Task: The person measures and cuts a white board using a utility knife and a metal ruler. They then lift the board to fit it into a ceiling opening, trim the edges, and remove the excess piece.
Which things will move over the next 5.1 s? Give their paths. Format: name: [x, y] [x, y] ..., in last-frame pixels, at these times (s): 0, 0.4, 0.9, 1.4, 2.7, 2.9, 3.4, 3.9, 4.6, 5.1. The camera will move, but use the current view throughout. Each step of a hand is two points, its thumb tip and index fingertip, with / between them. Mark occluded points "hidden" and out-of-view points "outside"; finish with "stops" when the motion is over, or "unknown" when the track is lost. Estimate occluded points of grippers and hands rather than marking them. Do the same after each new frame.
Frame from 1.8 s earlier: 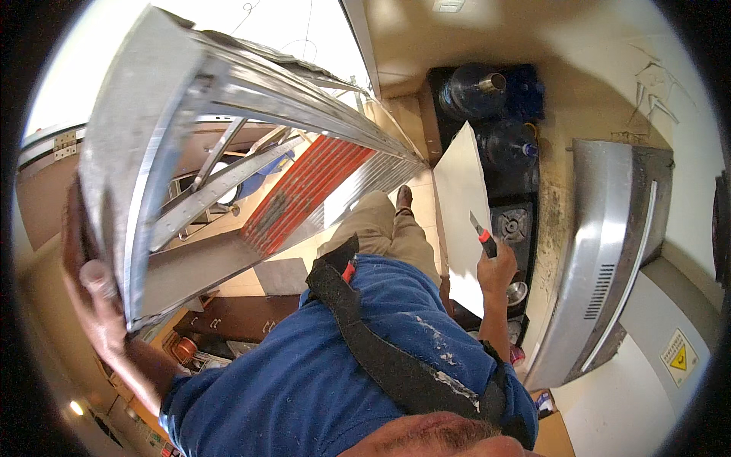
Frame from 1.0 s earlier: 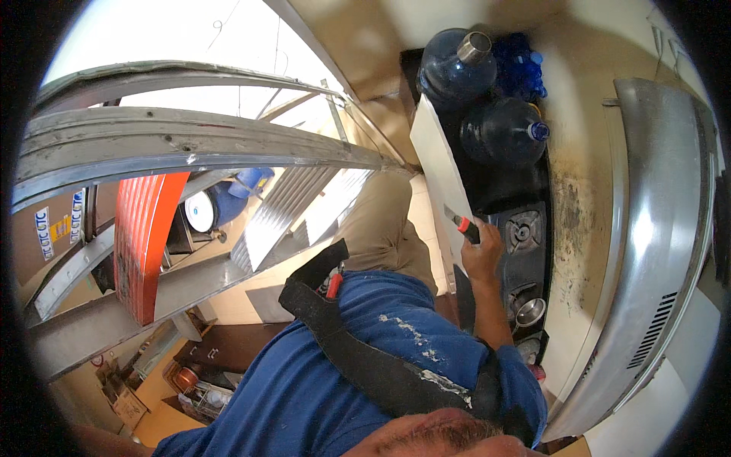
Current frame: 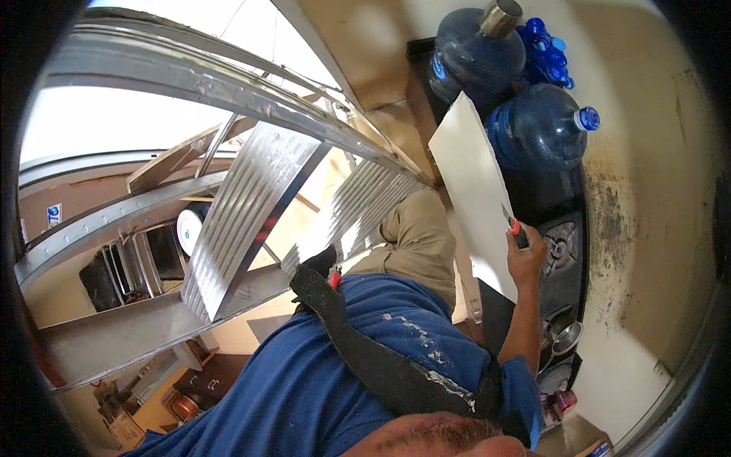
white drywall board with brown backing: [475, 189] [482, 227] [470, 245] [459, 284] [224, 271] [213, 239] [188, 155] [160, 110] [142, 93] [159, 68]
red and black utility knife: [515, 227] [522, 271] [506, 277] [508, 326] [306, 239] [277, 220] [234, 171] [256, 120] [266, 79] [306, 87]
left hand: [334, 280]/[319, 261] [318, 286]/[307, 268] [307, 269]/[298, 254] [390, 276]/[374, 256] [226, 291]/[228, 291] [213, 257]/[215, 257] [188, 172]/[191, 175] [161, 139]/[166, 140] [146, 117]/[148, 116] [157, 93]/[159, 96]
right hand: [511, 233]/[516, 222] [514, 270]/[520, 259] [493, 276]/[498, 271] [495, 323]/[499, 319] [303, 248]/[305, 242] [274, 230]/[277, 222] [230, 178]/[232, 170] [252, 116]/[254, 120] [266, 88]/[273, 87] [303, 94]/[310, 94]

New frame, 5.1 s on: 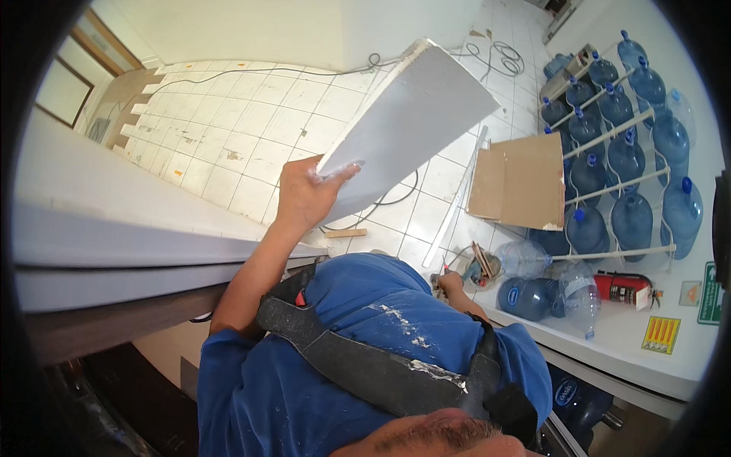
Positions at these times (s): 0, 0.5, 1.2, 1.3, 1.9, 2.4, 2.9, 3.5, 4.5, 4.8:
white drywall board with brown backing: [405, 123] [431, 104] [469, 74] [469, 73] [473, 101] [464, 133] [452, 137] [431, 153] [420, 157] [420, 157]
red and black utility knife: [445, 271] [455, 283] [418, 209] [427, 204] [432, 206] [480, 174] [456, 186] [444, 214] [426, 197] [422, 197]
long metal ruler: [456, 199] [456, 199] [456, 199] [456, 199] [456, 199] [456, 199] [456, 199] [460, 178] [448, 162] [444, 160]
left hand: [357, 169]/[347, 166] [398, 106]/[386, 110] [440, 53]/[422, 59] [444, 52]/[426, 57] [452, 82]/[445, 82] [432, 115]/[440, 115] [446, 118]/[440, 114] [439, 137]/[441, 127] [432, 149]/[438, 137] [429, 146]/[434, 134]
right hand: [439, 278]/[442, 281] [447, 285]/[449, 289] [412, 215]/[415, 215] [417, 207]/[420, 209] [427, 198]/[424, 203] [482, 168]/[480, 169] [455, 180]/[455, 182] [441, 214]/[446, 215] [423, 200]/[433, 200] [419, 201]/[430, 199]

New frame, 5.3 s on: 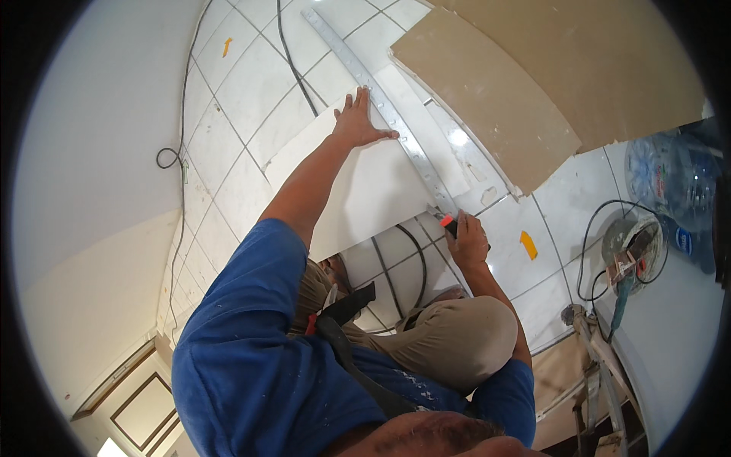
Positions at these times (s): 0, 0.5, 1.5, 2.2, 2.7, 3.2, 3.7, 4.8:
red and black utility knife: [448, 222] [445, 222] [429, 234] [445, 226] [444, 224] [445, 224] [446, 225] [411, 113]
long metal ruler: [400, 131] [402, 133] [395, 140] [403, 135] [399, 129] [397, 124] [398, 124] [412, 144]
right hand: [448, 232]/[461, 210] [447, 233]/[459, 211] [432, 246]/[444, 220] [447, 238]/[460, 212] [447, 237]/[459, 212] [447, 237]/[460, 211] [447, 235]/[460, 209] [420, 127]/[417, 109]

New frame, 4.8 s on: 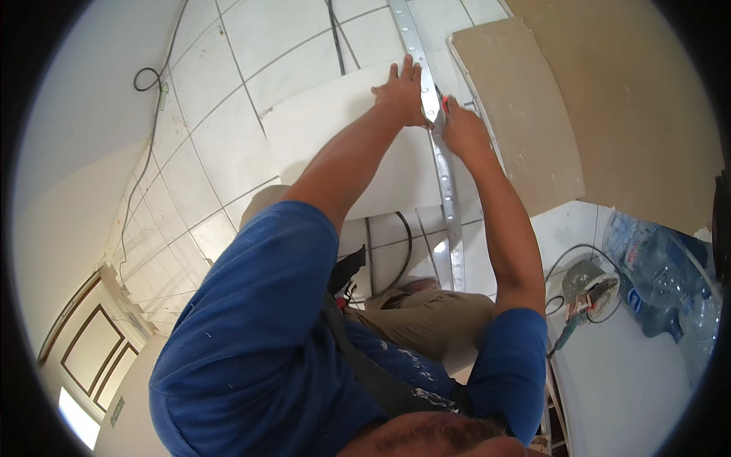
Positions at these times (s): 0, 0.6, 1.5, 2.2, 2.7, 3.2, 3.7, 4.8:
white drywall board with brown backing: [375, 149] [375, 149] [392, 173] [419, 208] [422, 197] [545, 164] [379, 197] [351, 187]
red and black utility knife: [445, 106] [473, 237] [547, 205] [547, 234] [549, 222] [630, 241] [451, 278] [349, 277]
long metal ruler: [436, 137] [437, 134] [531, 159] [532, 78] stops
left hand: [428, 130]/[416, 67] [416, 112]/[399, 50] [400, 76]/[341, 90] [426, 166]/[368, 104] [432, 159]/[388, 94] [449, 41]/outside [264, 237]/[284, 224] [271, 254]/[286, 237]
right hand: [451, 124]/[452, 103] [455, 254]/[478, 233] [523, 208]/[529, 201] [485, 254]/[515, 204] [489, 244]/[527, 189] [590, 249]/[617, 233] [485, 282]/[486, 269] [390, 280]/[375, 268]

